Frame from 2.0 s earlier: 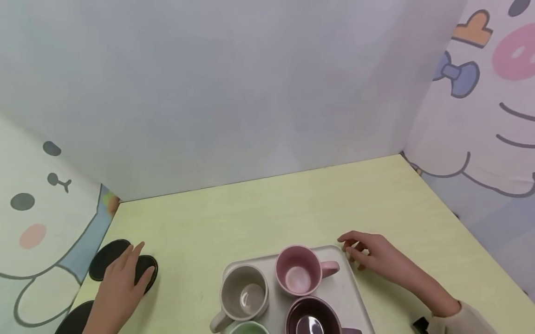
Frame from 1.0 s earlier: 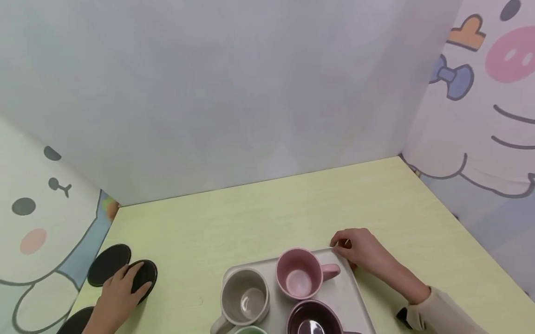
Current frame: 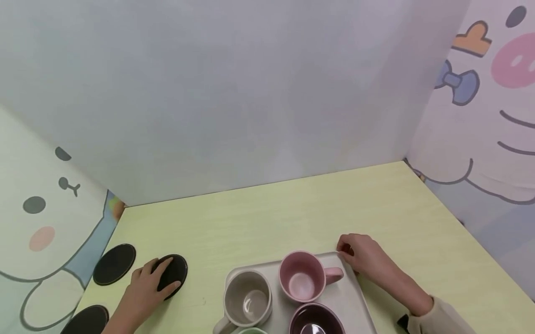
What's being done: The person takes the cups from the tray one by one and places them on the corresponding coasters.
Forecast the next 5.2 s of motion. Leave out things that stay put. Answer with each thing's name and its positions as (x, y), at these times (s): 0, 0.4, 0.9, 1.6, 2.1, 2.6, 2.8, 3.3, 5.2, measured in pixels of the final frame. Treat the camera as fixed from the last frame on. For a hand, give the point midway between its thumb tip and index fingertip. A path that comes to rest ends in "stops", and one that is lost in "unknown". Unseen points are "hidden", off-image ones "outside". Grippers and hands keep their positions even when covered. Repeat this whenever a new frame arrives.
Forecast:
round black coaster: (170, 276) (186, 270) (213, 252) (250, 226) (272, 218) (288, 211) (295, 208) (309, 204) (308, 204)
left hand: (172, 274) (185, 270) (206, 254) (242, 229) (264, 222) (281, 214) (288, 211) (302, 206) (225, 292)
right hand: (341, 258) (342, 260) (344, 262) (343, 262) (343, 263) (343, 263) (343, 263) (343, 262) (348, 268)

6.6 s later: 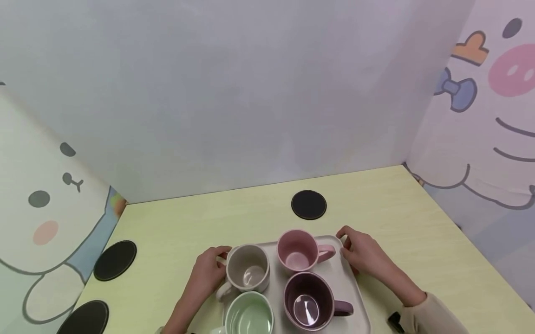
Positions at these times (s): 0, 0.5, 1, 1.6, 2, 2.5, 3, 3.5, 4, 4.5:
round black coaster: (115, 261) (115, 261) (115, 261) (115, 261) (115, 261) (120, 257) (125, 254) (146, 244) (167, 237) (186, 232)
left hand: (228, 263) (229, 254) (227, 252) (170, 249) (140, 250) (114, 260) (123, 259) (145, 250) (166, 244) (185, 241)
right hand: (342, 247) (339, 239) stops

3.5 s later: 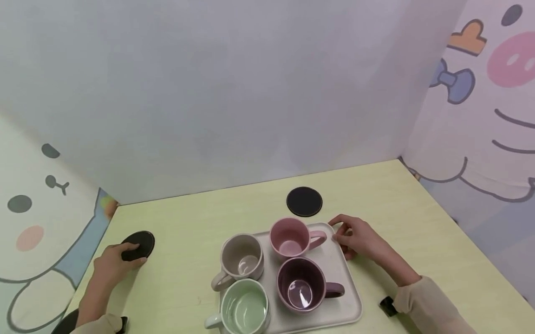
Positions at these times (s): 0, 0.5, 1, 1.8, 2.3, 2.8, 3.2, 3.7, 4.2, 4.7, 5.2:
round black coaster: (136, 248) (158, 240) (177, 234) (211, 222) (231, 216) (245, 214) (251, 213) (255, 213) (255, 213) (257, 213) (259, 216)
left hand: (136, 253) (158, 247) (177, 243) (210, 230) (229, 225) (244, 223) (251, 223) (254, 222) (255, 221) (260, 218) (279, 211)

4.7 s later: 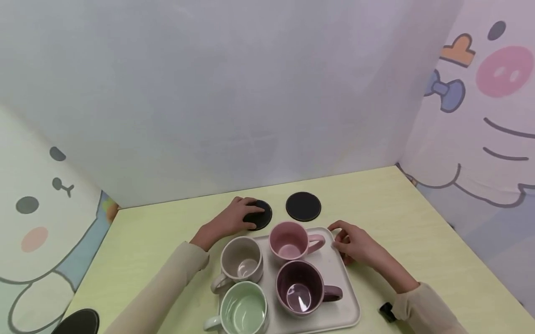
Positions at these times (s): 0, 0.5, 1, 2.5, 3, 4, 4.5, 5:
round black coaster: (303, 207) (303, 207) (304, 206) (317, 205) (327, 203) stops
left hand: (259, 221) (278, 214) (293, 215) (307, 210) (313, 205) (275, 199) (251, 207) (249, 219)

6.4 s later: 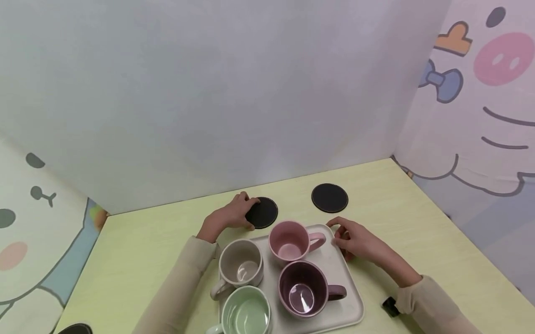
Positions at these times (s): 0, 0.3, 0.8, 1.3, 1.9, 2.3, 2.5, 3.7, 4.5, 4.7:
round black coaster: (261, 212) (266, 211) (279, 207) stops
round black coaster: (76, 330) (76, 330) (76, 330) (76, 330) (76, 330) (76, 330) (76, 330) outside outside (86, 330)
left hand: (257, 216) (262, 214) (277, 211) (278, 210) (247, 213) (205, 218) (193, 230) (70, 318) outside (85, 333)

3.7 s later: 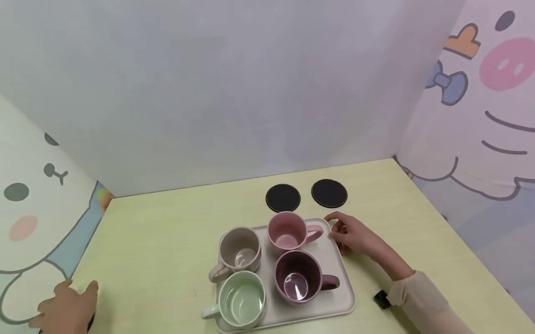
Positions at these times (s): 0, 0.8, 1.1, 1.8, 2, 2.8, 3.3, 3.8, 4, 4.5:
round black coaster: (84, 320) (77, 316) (86, 306) (127, 272) (131, 270) (168, 245) (185, 233) (200, 223) (200, 223) (206, 218)
left hand: (70, 295) (74, 323) (83, 311) (124, 274) (130, 271) (168, 249) (187, 240) (200, 231) (201, 230) (207, 227)

